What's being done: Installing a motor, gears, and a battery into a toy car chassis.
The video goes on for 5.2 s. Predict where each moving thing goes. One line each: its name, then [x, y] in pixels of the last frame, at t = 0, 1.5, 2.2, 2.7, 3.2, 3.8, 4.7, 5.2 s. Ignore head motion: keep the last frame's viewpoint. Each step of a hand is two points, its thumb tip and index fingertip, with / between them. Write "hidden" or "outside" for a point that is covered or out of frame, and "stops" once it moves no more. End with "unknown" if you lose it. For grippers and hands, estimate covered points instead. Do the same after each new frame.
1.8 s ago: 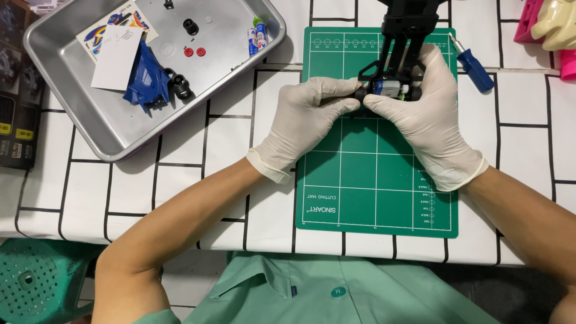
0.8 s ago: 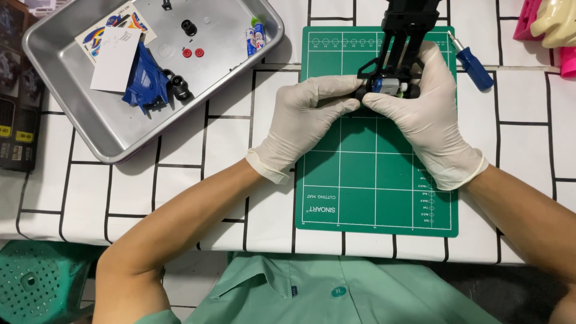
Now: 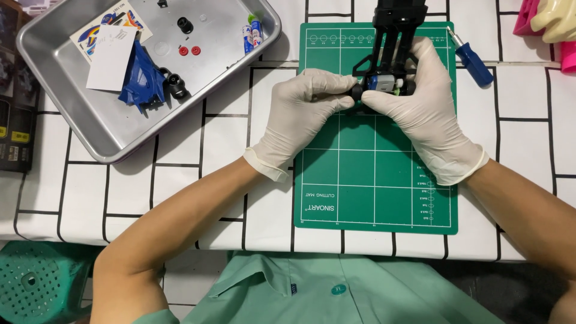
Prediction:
black toy car chassis with motor: [391, 49] [378, 48] [378, 49] [381, 47] [378, 50] stops
black rubber tire: [356, 92] [346, 87] [341, 85] [346, 82] [346, 84] stops
left hand: [352, 104]/[347, 83] [352, 98]/[350, 82] [348, 95]/[345, 79] [345, 88]/[347, 74] [344, 86]/[348, 75] [344, 88]/[345, 76] [341, 92]/[348, 75] [346, 96]/[342, 86]
right hand: [361, 93]/[385, 46] [388, 76]/[368, 50] [373, 85]/[364, 59] [377, 79]/[370, 49] [376, 82]/[370, 50] [376, 82]/[368, 52] [372, 95]/[373, 52] [369, 96]/[371, 59]

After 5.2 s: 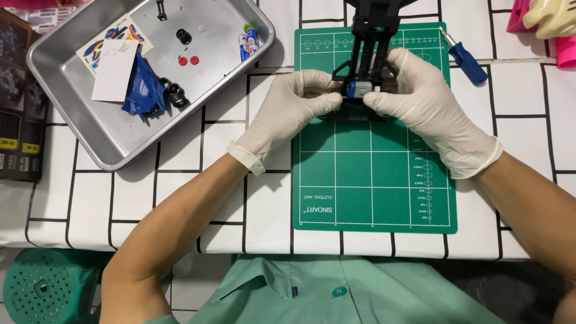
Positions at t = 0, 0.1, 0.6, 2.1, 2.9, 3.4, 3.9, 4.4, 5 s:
black toy car chassis with motor: [369, 56] [369, 56] [364, 63] [353, 87] stops
black rubber tire: [338, 91] [339, 91] hidden [331, 114] stops
thin metal axle rod: hidden hidden hidden hidden hidden hidden hidden [377, 55] [383, 74]
left hand: [341, 99]/[337, 89] [342, 99]/[340, 88] [346, 100]/[346, 79] [319, 59]/[314, 66] outside/[237, 2] outside outside [362, 53]/[362, 40] [382, 80]/[372, 72]
right hand: [363, 99]/[364, 62] [365, 94]/[365, 64] [362, 101]/[361, 70] [374, 85]/[369, 71] [383, 78]/[378, 69] [384, 76]/[379, 62] [401, 64]/[392, 48] [394, 70]/[400, 53] [388, 70]/[386, 74]

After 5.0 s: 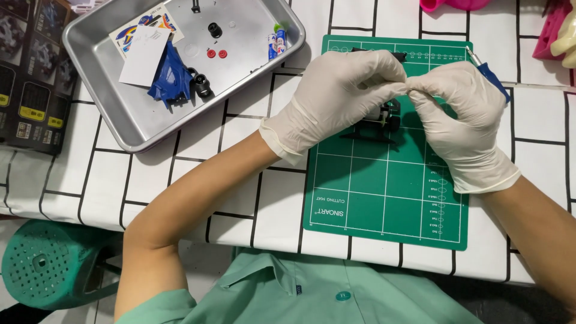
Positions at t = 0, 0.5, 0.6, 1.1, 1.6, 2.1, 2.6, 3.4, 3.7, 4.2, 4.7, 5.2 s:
thin metal axle rod: [407, 85] [417, 78] [418, 77] [431, 70] [432, 71] [427, 70] [411, 84] [388, 108] [388, 108] [388, 109] [389, 111] [392, 115]
black plastic wheel hub: [200, 80] [200, 80] [200, 81] [202, 83] [216, 64] [316, 45] [366, 76] [373, 103] [374, 104] [374, 104] [375, 109] [378, 112]
left hand: [406, 91]/[397, 82] [366, 71]/[356, 69] [284, 55]/[287, 64] [196, 82]/[208, 69] [211, 70]/[219, 61] [313, 44]/[325, 40] [367, 89]/[369, 67] [374, 120]/[377, 90] [375, 120]/[377, 89] [374, 119]/[376, 90] [375, 120]/[381, 95] [379, 121]/[383, 98]
right hand: [411, 81]/[410, 85] [432, 81]/[422, 82] [434, 76]/[424, 81] [445, 70]/[433, 74] [445, 70]/[433, 74] [437, 71]/[425, 72] [418, 80]/[412, 83] [396, 106]/[388, 103] [398, 107]/[390, 103] [398, 107]/[390, 105] [399, 115]/[388, 116] [401, 117]/[390, 121]

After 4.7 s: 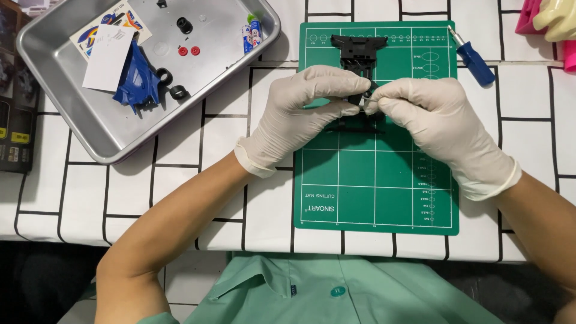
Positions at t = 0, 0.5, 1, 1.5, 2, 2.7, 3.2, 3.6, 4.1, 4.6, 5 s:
thin metal axle rod: [372, 100] [375, 103] [373, 105] [373, 105] [371, 107] [371, 110] [373, 112] stops
black plastic wheel hub: [356, 99] [359, 103] [360, 103] [359, 104] [360, 104] [360, 107] [359, 111] [361, 112] [359, 113] [362, 115] [358, 119]
left hand: [358, 110]/[361, 84] [361, 111]/[364, 86] [363, 118]/[365, 87] [360, 114]/[362, 89] [361, 119]/[363, 88] [362, 123]/[365, 95] [363, 122]/[363, 95] [361, 130]/[363, 98] [361, 125]/[365, 96] [365, 135]/[366, 103] [361, 130]/[372, 109]
right hand: [382, 103]/[372, 105] [384, 105]/[373, 110] [394, 96]/[380, 94] [384, 108]/[374, 109] [391, 101]/[377, 94] [403, 100]/[379, 101] [382, 114]/[372, 119] [402, 105]/[379, 108] [382, 117]/[371, 123] [393, 110]/[377, 110] [381, 119]/[369, 123]

